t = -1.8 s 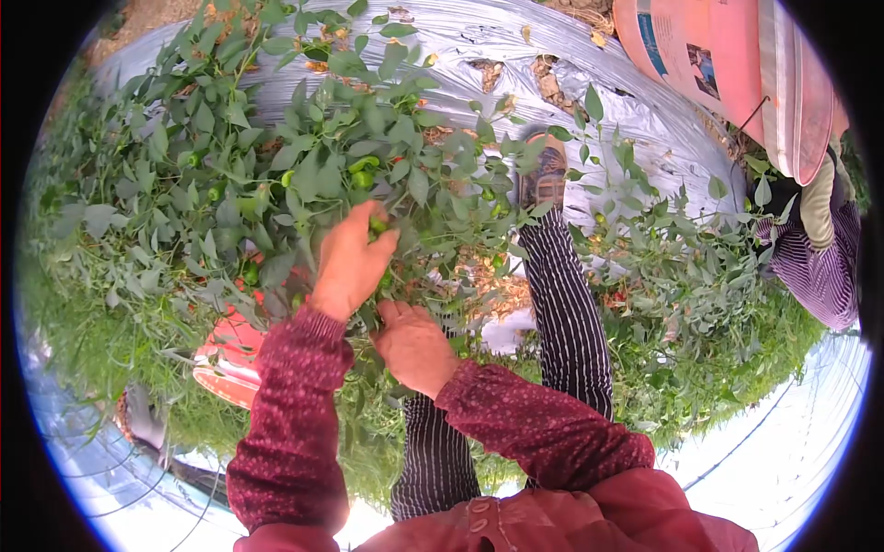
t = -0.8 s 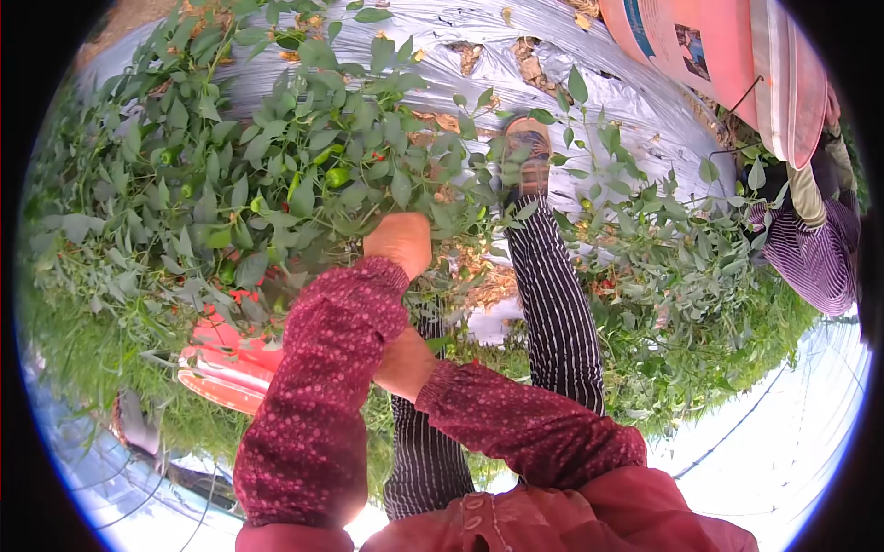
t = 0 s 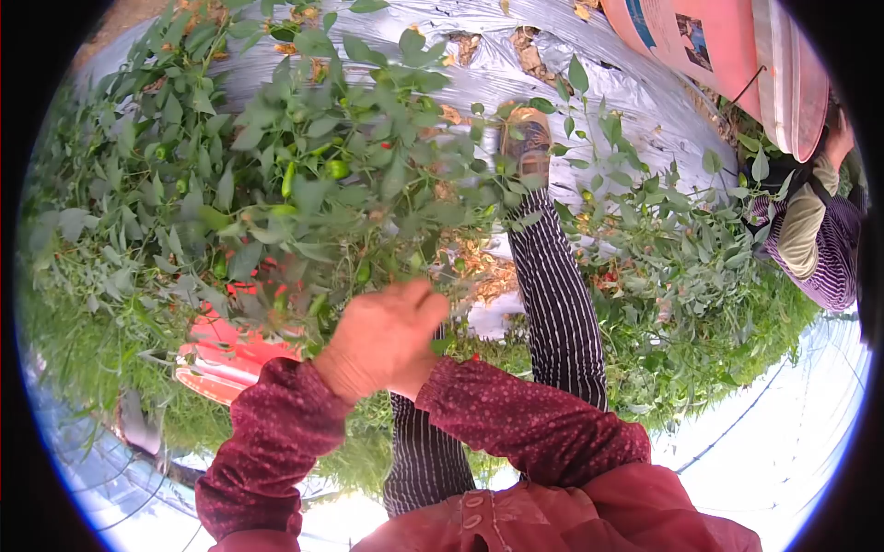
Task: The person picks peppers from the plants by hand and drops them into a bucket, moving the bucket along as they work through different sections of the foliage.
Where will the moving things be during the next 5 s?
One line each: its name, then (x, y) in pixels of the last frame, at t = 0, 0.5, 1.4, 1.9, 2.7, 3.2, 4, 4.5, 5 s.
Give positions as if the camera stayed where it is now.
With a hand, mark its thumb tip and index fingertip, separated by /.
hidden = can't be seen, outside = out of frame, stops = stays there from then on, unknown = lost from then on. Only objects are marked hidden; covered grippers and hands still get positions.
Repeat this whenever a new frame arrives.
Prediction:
handful of green peppers: hidden hidden hidden hidden (442, 201) (427, 210) hidden hidden hidden
left hand: (414, 314)/(420, 298) (465, 229)/(462, 226) (411, 217)/(405, 214) (408, 217)/(402, 204) (427, 213)/(429, 191) (424, 218)/(425, 199) (236, 398)/(226, 390) (446, 252)/(446, 252) (411, 231)/(414, 225)
right hand: (354, 355)/(347, 342) (350, 362)/(340, 344) (347, 353)/(331, 332) (366, 364)/(362, 355) (355, 345)/(354, 324) (356, 348)/(358, 334) (353, 346)/(355, 327) (352, 357)/(341, 345) (369, 351)/(357, 335)

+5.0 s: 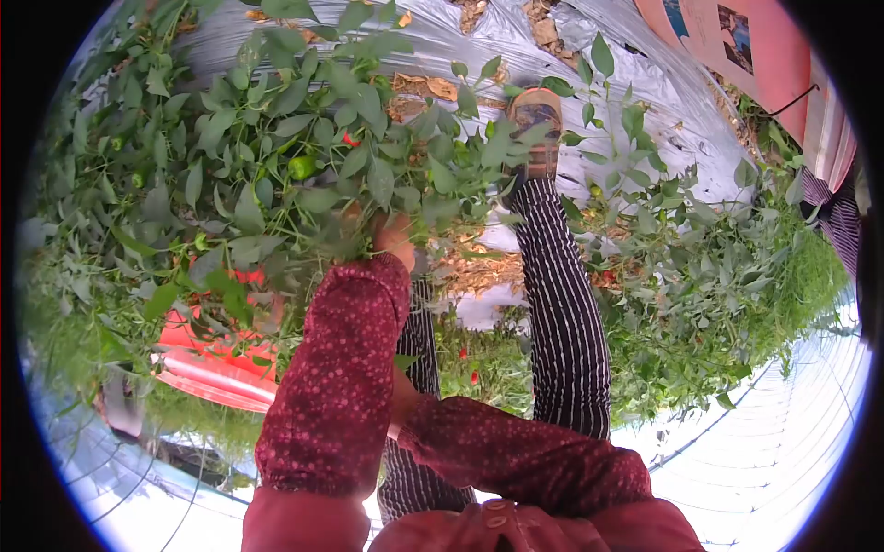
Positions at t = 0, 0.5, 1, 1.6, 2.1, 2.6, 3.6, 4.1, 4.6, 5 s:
left hand: (398, 218)/(402, 212) (412, 222)/(405, 211) (393, 231)/(390, 223) (350, 199)/(356, 188) (336, 202)/(337, 174) (336, 213)/(327, 176) (330, 210)/(332, 181) (332, 208)/(335, 187) (357, 213)/(357, 202) (353, 208)/(354, 209)
right hand: (347, 366)/(334, 346) (342, 363)/(323, 343) (301, 373)/(281, 344) (452, 271)/(430, 255) (404, 148)/(402, 144) (401, 127)/(396, 123) (425, 117)/(419, 121) (371, 160)/(365, 146) (409, 184)/(411, 172) (476, 170)/(489, 137)

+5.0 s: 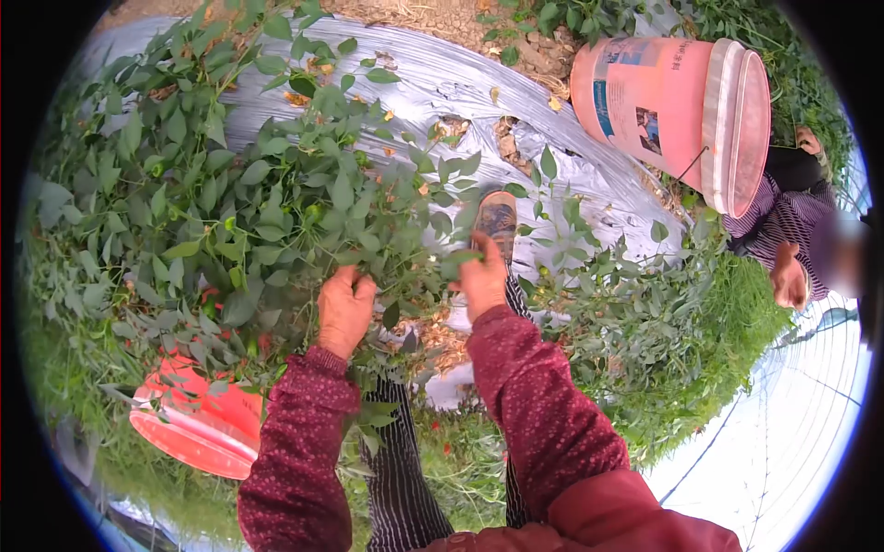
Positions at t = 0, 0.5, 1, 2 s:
handful of green peppers: (412, 257) (406, 244) (374, 272) (358, 295)
left hand: (365, 279)/(363, 281) (370, 287)/(367, 269) (346, 318)/(351, 299) (366, 251)/(361, 255)
right hand: (458, 254)/(467, 229) (389, 206)/(388, 221) (375, 295)/(369, 266) (394, 324)/(377, 296)

